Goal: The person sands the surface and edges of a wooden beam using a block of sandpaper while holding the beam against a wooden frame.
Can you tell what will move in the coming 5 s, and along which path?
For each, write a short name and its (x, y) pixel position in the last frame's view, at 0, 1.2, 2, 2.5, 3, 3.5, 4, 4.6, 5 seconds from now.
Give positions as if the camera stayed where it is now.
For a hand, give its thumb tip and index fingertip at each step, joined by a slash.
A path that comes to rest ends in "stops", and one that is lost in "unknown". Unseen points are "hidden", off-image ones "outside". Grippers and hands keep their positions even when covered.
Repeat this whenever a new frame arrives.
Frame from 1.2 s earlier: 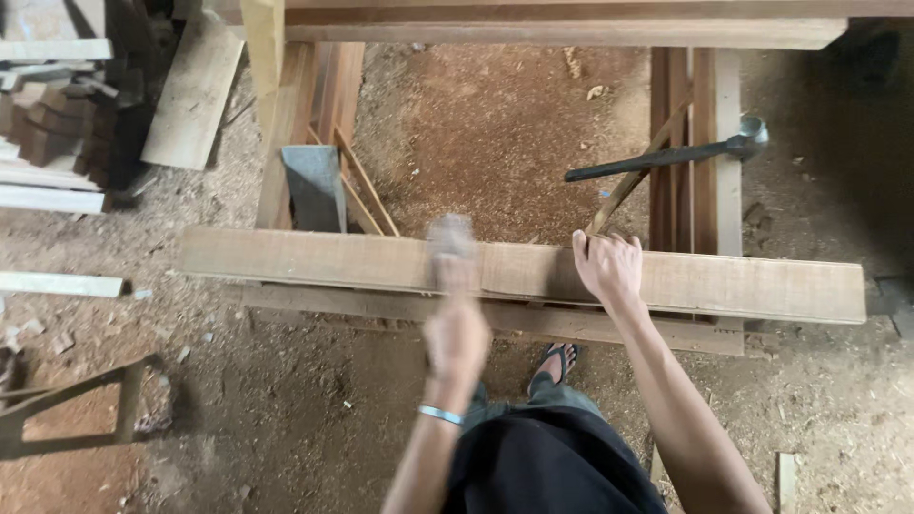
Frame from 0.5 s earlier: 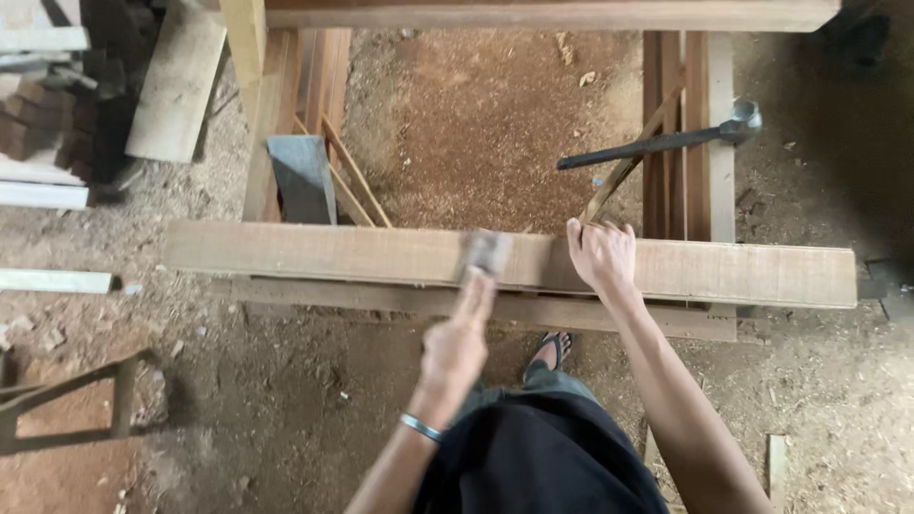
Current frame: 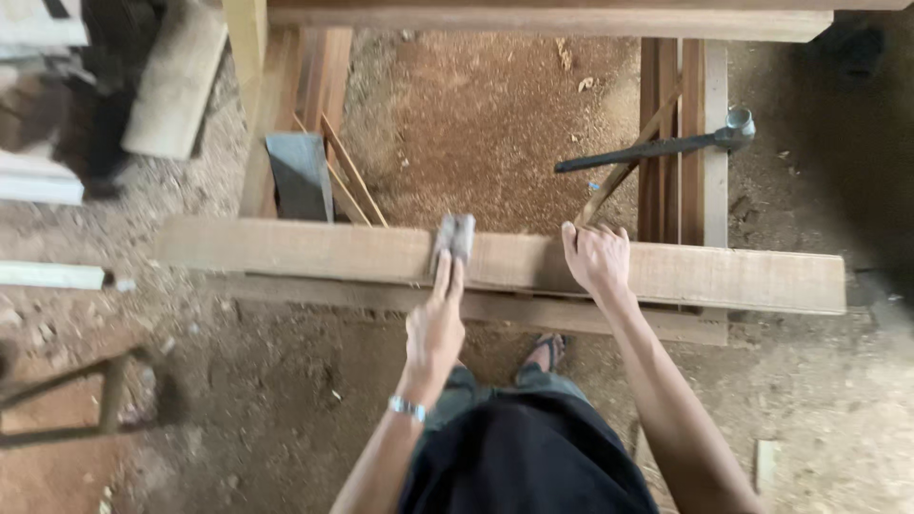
small gray sanding block: (453, 243) (440, 239) (479, 231) (469, 259) (374, 236) (297, 254) (352, 255) (319, 240) (274, 235)
left hand: (454, 318)/(465, 255) (450, 307)/(451, 249) (452, 290)/(473, 237) (438, 315)/(453, 268) (373, 274)/(382, 255) (314, 289)/(308, 256) (349, 328)/(352, 272) (353, 298)/(334, 252) (315, 295)/(297, 242)
right hand: (571, 228)/(582, 256) (575, 229)/(585, 262) (577, 231)/(585, 253) (575, 231)/(587, 257) (583, 230)/(600, 256) (594, 234)/(613, 254) (589, 237)/(604, 247) (431, 260)/(437, 225) (449, 245)/(450, 213)

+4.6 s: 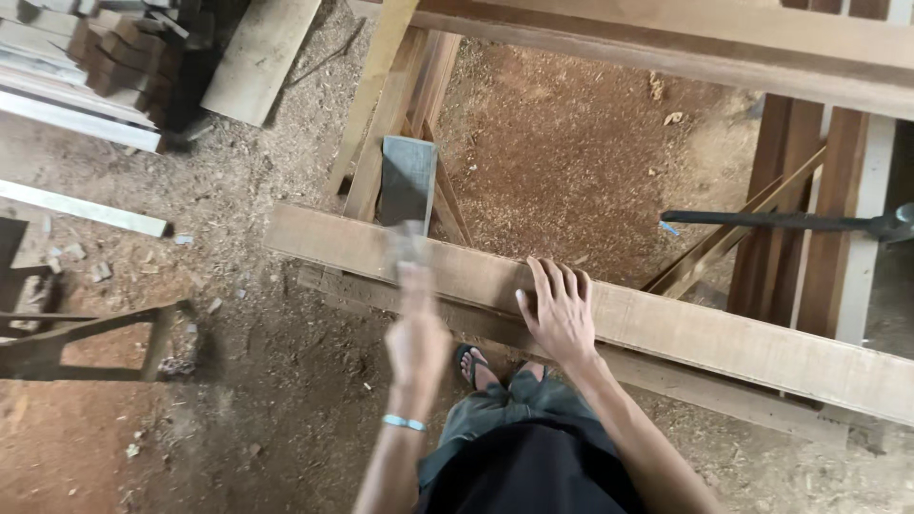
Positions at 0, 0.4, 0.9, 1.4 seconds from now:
small gray sanding block: (408, 250) (367, 238) (384, 233) (419, 241)
left hand: (432, 315)/(421, 265) (396, 306)/(387, 249) (383, 301)/(392, 251) (387, 305)/(413, 258)
right hand: (521, 292)/(535, 256) (544, 280)/(552, 247) (536, 281)/(544, 249) (541, 284)/(552, 258)

